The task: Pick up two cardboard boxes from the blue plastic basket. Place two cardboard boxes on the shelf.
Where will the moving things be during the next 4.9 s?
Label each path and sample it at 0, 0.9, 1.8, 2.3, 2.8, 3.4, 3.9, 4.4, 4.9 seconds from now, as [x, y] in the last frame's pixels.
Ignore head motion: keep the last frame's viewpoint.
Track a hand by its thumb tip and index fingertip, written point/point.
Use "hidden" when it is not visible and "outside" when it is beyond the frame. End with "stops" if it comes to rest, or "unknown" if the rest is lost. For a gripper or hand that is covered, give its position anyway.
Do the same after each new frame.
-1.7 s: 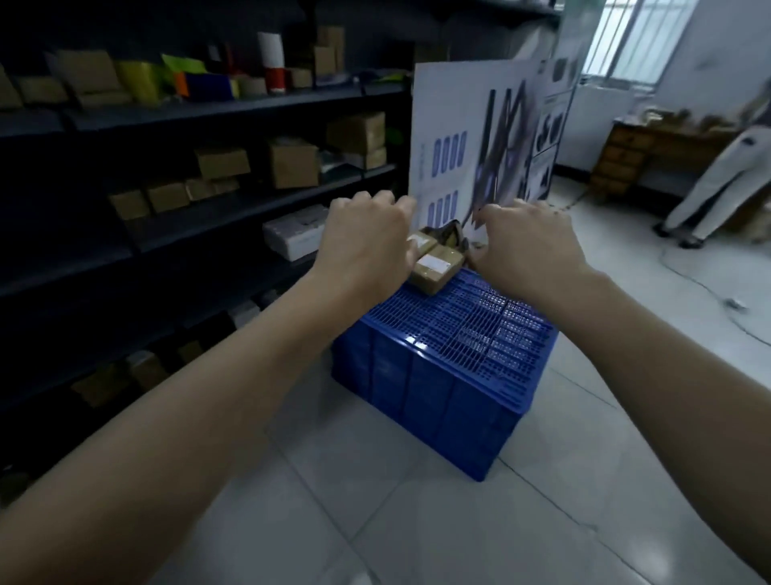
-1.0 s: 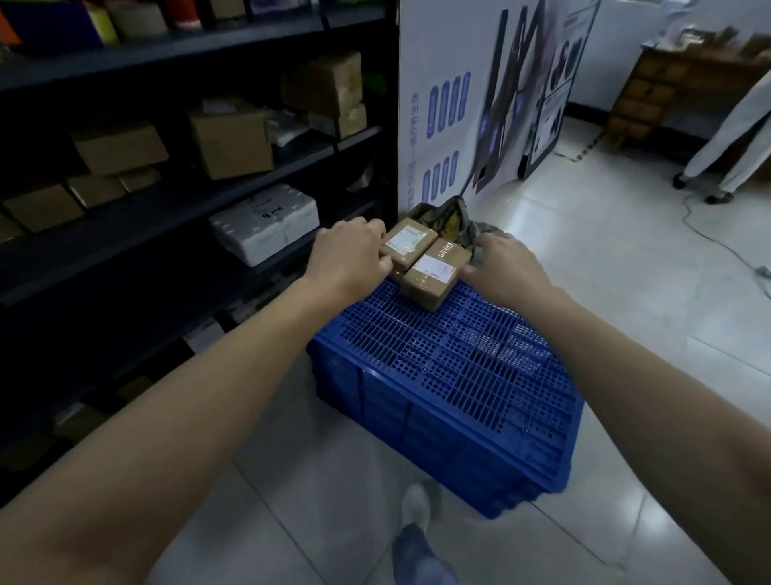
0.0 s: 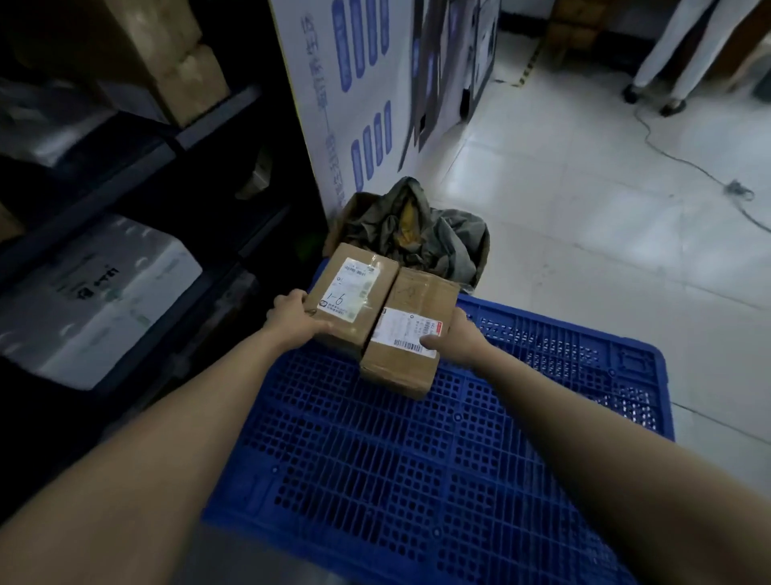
cardboard box with white and yellow label marked 1-6: [351, 296] [326, 279] hidden hidden hidden hidden hidden hidden hidden
cardboard box with crosswise white and red label: [410, 332] [403, 302] outside hidden hidden hidden hidden hidden hidden
left hand: [333, 324]/[302, 293] [309, 284]/[297, 284] unknown
right hand: [420, 340]/[448, 315] [406, 307]/[426, 289] unknown

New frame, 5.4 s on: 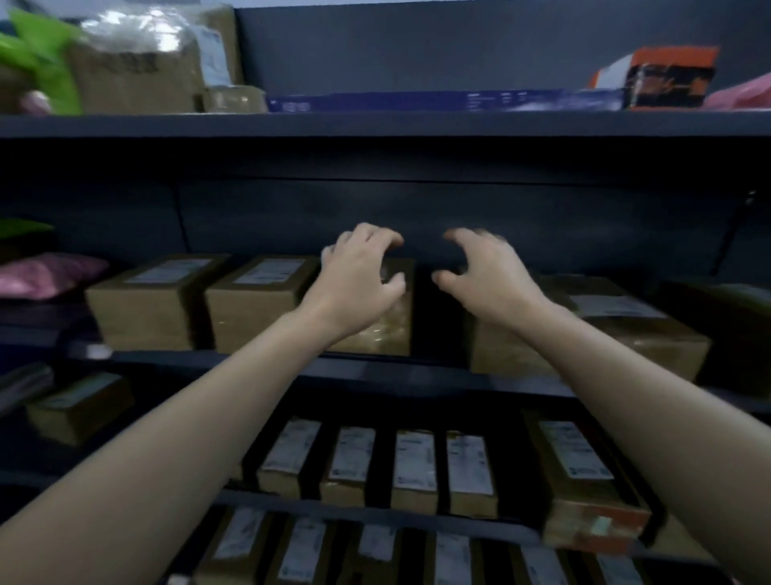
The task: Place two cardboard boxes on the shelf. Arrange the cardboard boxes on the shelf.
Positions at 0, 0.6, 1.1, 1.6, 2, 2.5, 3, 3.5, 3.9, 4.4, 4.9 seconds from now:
cardboard box with white and yellow label marked 1-6: [508, 341] [508, 341] [508, 341] [508, 341] [508, 341] [508, 341] [508, 341] [488, 300] [484, 288] [476, 295] [476, 295]
brown cardboard box with white label: [157, 300] [157, 300] [166, 294] [180, 278] [189, 274] [192, 274] [192, 274] [192, 274] [192, 274] hidden hidden
brown cardboard box with white label: [259, 302] [259, 302] [263, 295] [265, 284] [270, 277] [269, 278] [269, 278] [269, 278] [269, 278] [269, 278] hidden
cardboard box wrapped in yellowish tape: [379, 316] [379, 316] [379, 316] [379, 316] [379, 316] [379, 316] [379, 316] [389, 294] [382, 286] [370, 287] [370, 287]
taped cardboard box with white label: [729, 326] [729, 326] [729, 326] [729, 326] [729, 326] [729, 326] [729, 326] [729, 326] [729, 326] [729, 326] [760, 341]
left hand: [404, 268]/[400, 234] [151, 323]/[153, 267] [162, 309]/[179, 267] [167, 288]/[186, 254] [168, 285]/[190, 251] [208, 267]/[217, 230] [363, 322]/[384, 282] [391, 303]/[421, 269] [386, 296]/[412, 261] [442, 272]/[459, 241] [654, 351]/[660, 305]
right hand: [433, 270]/[446, 226] [229, 317]/[236, 270] [241, 310]/[245, 267] [236, 297]/[247, 256] [244, 290]/[251, 250] [268, 271]/[264, 237] [441, 332]/[470, 276] [477, 326]/[476, 270] [459, 308]/[463, 264] [499, 288]/[493, 250] [704, 312]/[733, 274]

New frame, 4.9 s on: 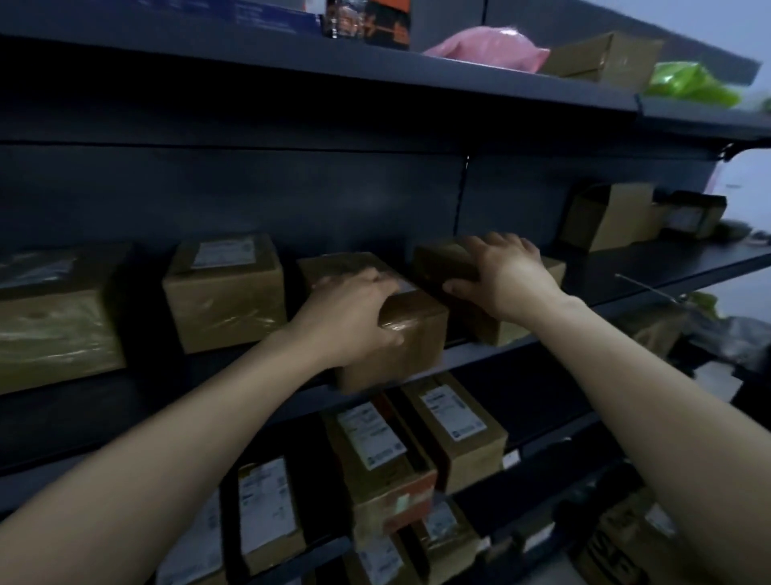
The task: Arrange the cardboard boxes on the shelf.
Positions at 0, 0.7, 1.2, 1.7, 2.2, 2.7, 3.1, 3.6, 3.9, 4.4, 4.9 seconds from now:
cardboard box with crosswise white and red label: [379, 316] [381, 286] [380, 278] [383, 294] stops
taped cardboard box with white label: [488, 289] [482, 266] [466, 258] [471, 265] [471, 265] [471, 265] [471, 265] [471, 265] [471, 265] hidden hidden
cardboard box with orange end: [379, 464] [379, 464] [379, 464] [379, 464] [384, 456] [365, 443] [363, 433] [371, 426] [370, 416] stops
long cardboard box with white label: [455, 428] [455, 428] [455, 428] [455, 428] [452, 424] [435, 414] [435, 400] [442, 392] [440, 386] stops
small labelled cardboard box: [269, 511] [269, 511] [269, 511] [269, 511] [269, 511] [269, 511] [269, 511] [269, 511] [269, 511] [269, 505] [275, 464]
small labelled cardboard box: [193, 543] [193, 543] [193, 543] [193, 543] [193, 543] [193, 543] [193, 543] [193, 543] [193, 543] [193, 542] [205, 489]
left hand: [406, 334]/[406, 280] [402, 309]/[409, 268] [400, 297]/[404, 260] [443, 297]/[441, 266] [434, 470]/[421, 427] [391, 469]/[396, 424] [383, 452]/[385, 403] [378, 443]/[377, 397] [327, 487]/[319, 446] [185, 577]/[192, 534] [190, 521]/[203, 484]
right hand: [443, 280]/[459, 237] [470, 289]/[457, 241] [456, 279]/[447, 234] [489, 315]/[473, 279] [482, 447]/[458, 416] [466, 445]/[439, 411] [452, 415]/[427, 382] [444, 428]/[425, 394] [386, 463]/[367, 436] [275, 550]/[253, 513] [278, 496]/[262, 459]

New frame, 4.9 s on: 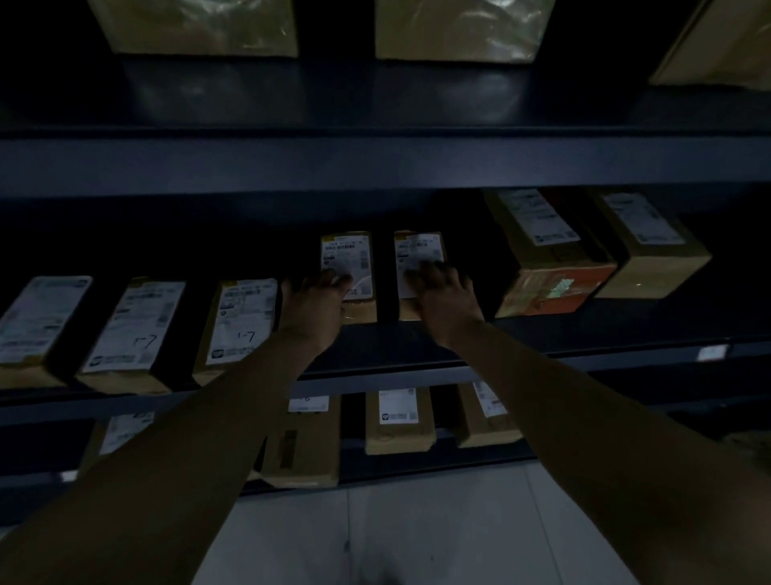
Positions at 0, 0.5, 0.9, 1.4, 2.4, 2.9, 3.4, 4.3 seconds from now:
small labelled cardboard box: [420, 274] [418, 252] [429, 252] stops
small labelled cardboard box: [348, 276] [348, 255] [358, 259] stops
small labelled cardboard box: [239, 329] [239, 329] [239, 329] [250, 327] [265, 250] [268, 264] stops
small labelled cardboard box: [133, 335] [133, 335] [133, 335] [162, 329] [183, 254] [182, 264] stops
small labelled cardboard box: [39, 329] [39, 329] [39, 329] [39, 329] [39, 329] [40, 328] [69, 294] [78, 269]
left hand: [336, 302]/[347, 271] [336, 277]/[347, 243] [260, 297]/[268, 255] [110, 367]/[148, 326] [140, 289]/[160, 244] outside outside outside
right hand: [422, 306]/[409, 264] [423, 284]/[411, 238] [308, 317]/[303, 279] [235, 374]/[210, 322] [221, 299]/[199, 252] [11, 384]/[6, 331] [37, 327]/[26, 288] outside

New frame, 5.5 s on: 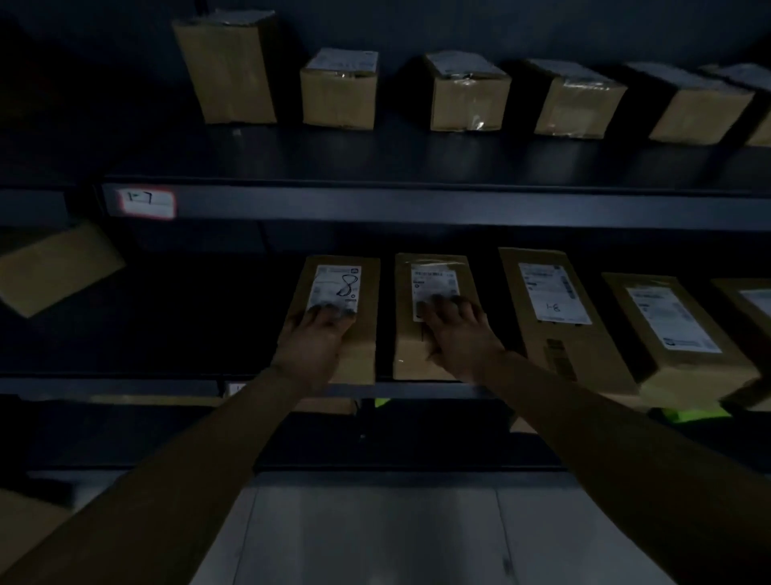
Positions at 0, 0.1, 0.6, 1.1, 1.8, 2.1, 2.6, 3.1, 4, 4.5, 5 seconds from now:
cardboard box with label marked 8: [334, 317] [329, 310] [321, 296] [311, 297] stops
cardboard box with white label: [436, 316] [429, 306] [424, 297] [418, 295] stops
long cardboard box with sticker on its end: [564, 326] [564, 326] [564, 326] [564, 326] [567, 342] [567, 314] [551, 300] [532, 301] stops
taped cardboard box with white label: [677, 338] [677, 338] [677, 338] [677, 338] [658, 344] [655, 311] [651, 288] stops
cardboard box with white label: [747, 314] [747, 314] [747, 314] [747, 314] [747, 314] [747, 314] [747, 314] [763, 345] [735, 302] [740, 291] [756, 291]
left hand: [336, 344]/[354, 305] [334, 335]/[348, 295] [325, 316]/[339, 280] [396, 314]/[401, 274] [606, 384]/[613, 329] [602, 349]/[612, 300] [589, 331]/[594, 286] outside [770, 323]/outside [760, 306]/outside [746, 313]/[760, 277]
right hand: [429, 353]/[420, 297] [422, 340]/[415, 287] [418, 329]/[408, 275] [448, 314]/[447, 277] [653, 373]/[645, 314] [648, 337]/[639, 286] [644, 309]/[631, 270] outside outside outside outside

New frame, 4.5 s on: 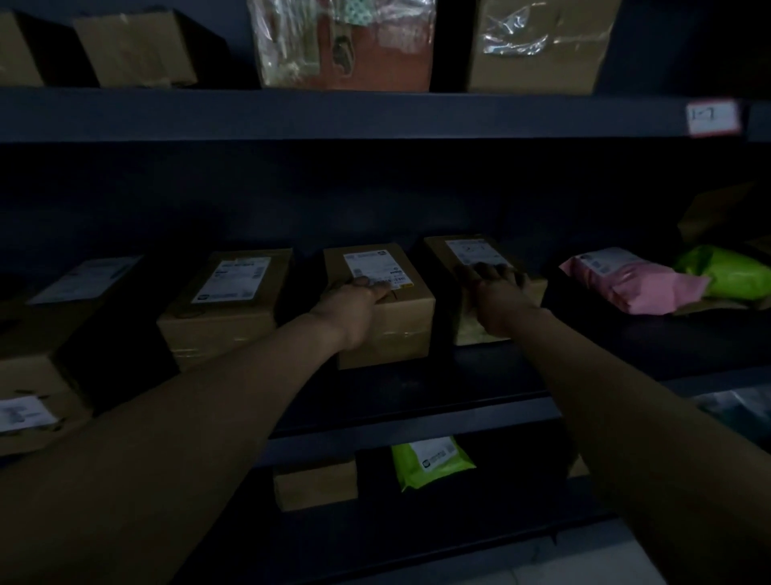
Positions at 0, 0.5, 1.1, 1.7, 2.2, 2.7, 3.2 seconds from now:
long cardboard box with sticker on its end: [60, 350] [60, 350] [48, 345] [18, 348] outside outside outside
left hand: [369, 316]/[389, 273] [298, 323]/[316, 276] [86, 372]/[74, 317] [63, 390]/[62, 331] outside outside outside
right hand: [484, 305]/[458, 259] [438, 282]/[432, 240] [229, 356]/[225, 297] [218, 359]/[218, 303] outside outside outside

